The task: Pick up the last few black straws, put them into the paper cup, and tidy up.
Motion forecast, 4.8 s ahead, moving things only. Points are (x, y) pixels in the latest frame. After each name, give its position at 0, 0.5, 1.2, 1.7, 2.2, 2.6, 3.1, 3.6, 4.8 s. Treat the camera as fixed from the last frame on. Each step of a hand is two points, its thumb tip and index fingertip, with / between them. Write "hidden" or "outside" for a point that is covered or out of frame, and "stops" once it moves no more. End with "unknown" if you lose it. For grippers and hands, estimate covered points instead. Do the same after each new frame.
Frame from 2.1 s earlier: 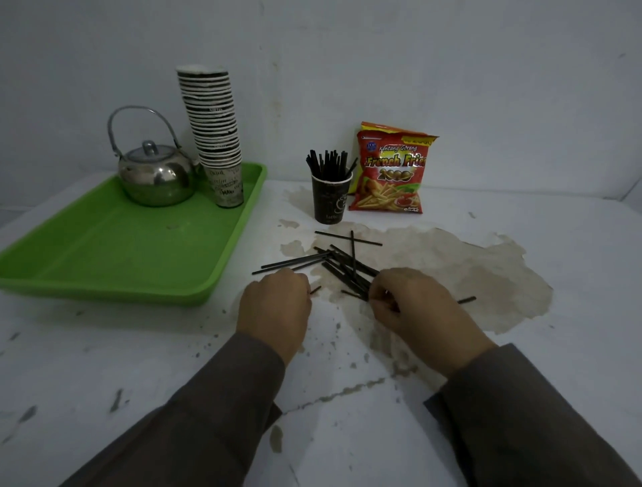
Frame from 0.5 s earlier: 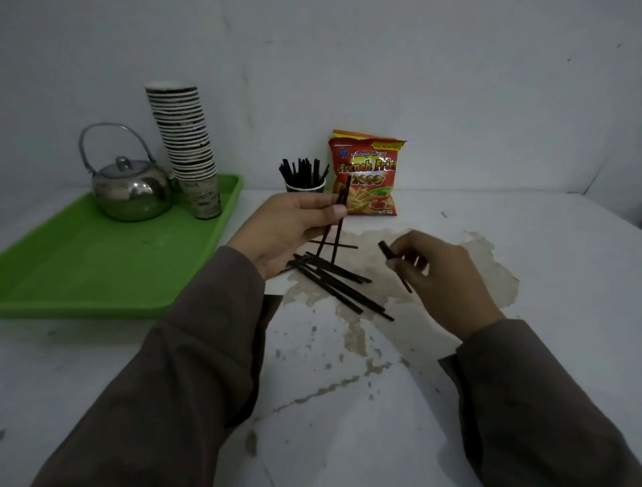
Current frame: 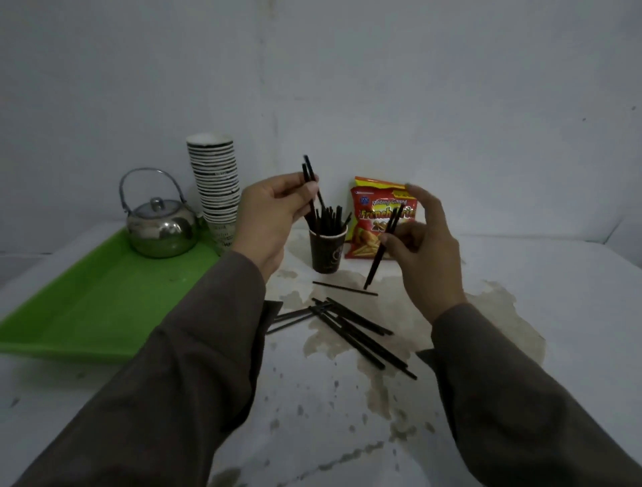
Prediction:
small bunch of black straws: (312, 188) (317, 182) (326, 217) hidden hidden hidden hidden hidden hidden
small bunch of black straws: (384, 246) (352, 186) (339, 219) hidden hidden hidden hidden hidden hidden
small bunch of black straws: (291, 315) (291, 315) (291, 315) (291, 315) (286, 319) (302, 314) (311, 316) (315, 301) (315, 207)
small bunch of black straws: hidden hidden hidden hidden (348, 324) (345, 320) (364, 306) (381, 297) (340, 223)
left hand: (313, 190)/(316, 178) (316, 174)/(320, 169) (326, 207)/(332, 207) (313, 196)/(312, 162) (321, 307)/(328, 299) (303, 311)/(309, 289) (308, 310)/(313, 298) (313, 296)/(319, 290) (315, 204)/(315, 210)
right hand: (383, 235)/(404, 186) (352, 178)/(361, 147) (349, 212)/(340, 202) (373, 211)/(362, 199) (338, 326)/(336, 322) (345, 328)/(341, 320) (361, 312)/(359, 313) (381, 297)/(374, 291) (339, 225)/(339, 223)

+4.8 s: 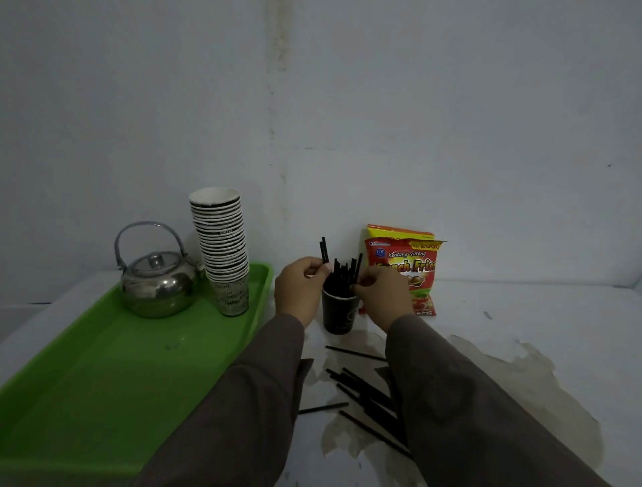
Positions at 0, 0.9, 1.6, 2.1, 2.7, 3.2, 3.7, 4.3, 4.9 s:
small bunch of black straws: (319, 409) (319, 409) (296, 419) (296, 417) (380, 439) (387, 442) (391, 450) (385, 437) (322, 262)
small bunch of black straws: hidden (386, 438) (376, 429) (379, 431) (468, 416) (468, 408) (483, 393) (492, 392) (411, 312)
left hand: (329, 262)/(328, 268) (319, 270)/(322, 261) (323, 400)/(332, 390) (319, 397)/(328, 393) (402, 433)/(414, 425) (405, 437)/(417, 424) (381, 441)/(408, 428) (383, 454)/(406, 444) (322, 258)/(334, 252)
right hand: (354, 283)/(354, 280) (381, 296)/(379, 279) (379, 432)/(371, 417) (379, 412)/(378, 406) (462, 387)/(453, 375) (464, 386)/(465, 380) (483, 378)/(490, 376) (501, 376)/(501, 369) (415, 296)/(420, 294)

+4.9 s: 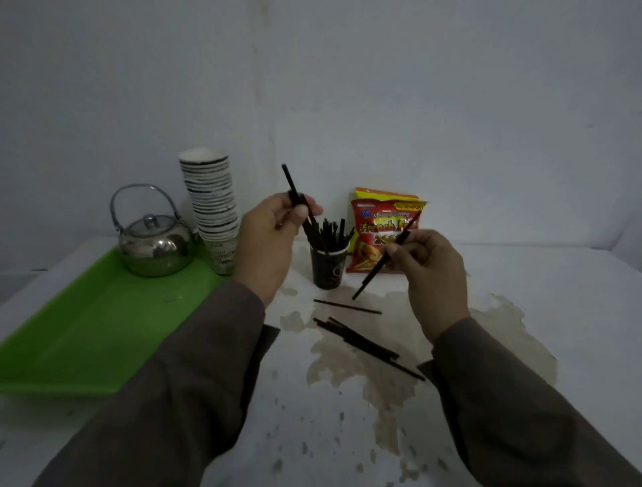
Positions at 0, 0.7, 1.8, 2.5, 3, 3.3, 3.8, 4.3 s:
small bunch of black straws: (300, 205) (300, 185) (326, 229) hidden hidden hidden hidden hidden
small bunch of black straws: (386, 256) (345, 197) (339, 232) hidden hidden hidden hidden hidden
small bunch of black straws: (353, 339) (353, 339) (353, 339) (353, 339) (359, 342) (358, 347) (359, 345) (434, 303)
left hand: (304, 206)/(314, 200) (303, 185)/(307, 181) (330, 221)/(331, 213) (331, 341)/(349, 320) (325, 334)/(341, 316) (323, 331)/(339, 315) (313, 325)/(329, 304) (391, 354)/(385, 322)
right hand: (390, 243)/(395, 241) (344, 201)/(356, 162) (339, 225)/(332, 218) (383, 328)/(373, 321) (355, 339)/(349, 324) (355, 338)/(354, 332) (360, 341)/(349, 330) (431, 311)/(420, 304)

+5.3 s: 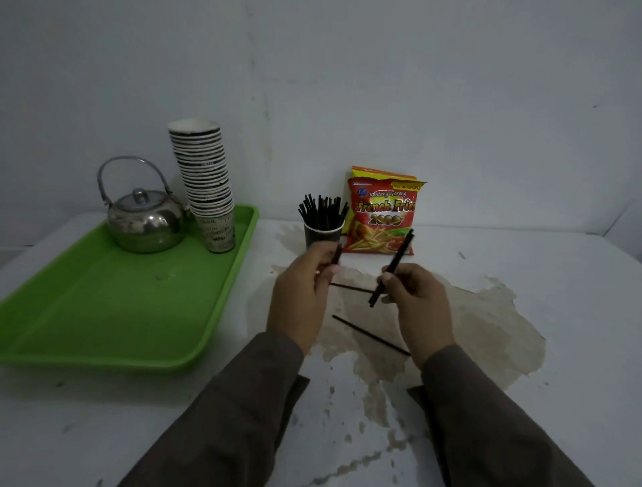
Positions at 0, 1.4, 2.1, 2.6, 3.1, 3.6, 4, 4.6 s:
small bunch of black straws: (332, 265) (318, 207) hidden hidden hidden hidden hidden hidden
small bunch of black straws: (391, 268) (331, 209) hidden hidden hidden hidden hidden hidden
single black straw: (344, 286) (344, 286) (344, 286) (352, 287) (354, 294) (302, 194) (281, 145) (304, 200)
single black straw: (372, 335) (372, 335) (363, 329) (414, 307) (381, 294) (368, 205) (351, 164) (337, 200)
left hand: (333, 265)/(341, 245) (312, 215)/(323, 195) (341, 278)/(359, 271) (347, 281)/(360, 275) (351, 288)/(362, 276) (306, 184)/(320, 180) (283, 143)/(278, 115) (307, 190)/(309, 183)
right hand: (385, 270)/(380, 272) (340, 204)/(335, 200) (359, 326)/(355, 321) (411, 295)/(405, 303) (376, 288)/(363, 279) (372, 196)/(368, 194) (353, 163)/(371, 129) (337, 206)/(340, 179)

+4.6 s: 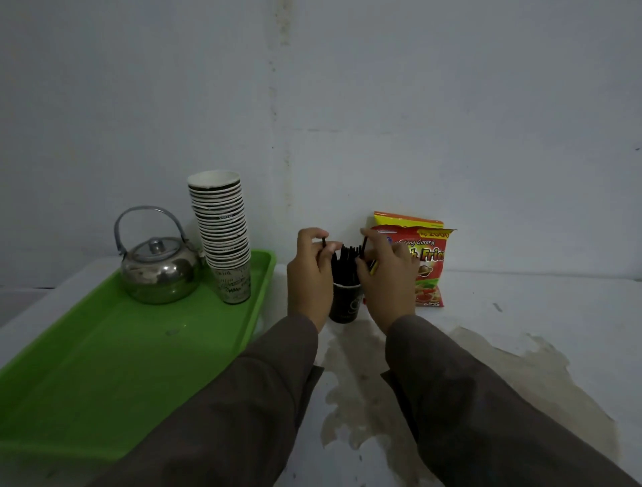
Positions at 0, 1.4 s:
dark paper cup: (345, 301) (325, 287)
left hand: (330, 244)/(332, 237) (323, 300)/(315, 266)
right hand: (360, 258)/(363, 230) (333, 294)/(333, 263)

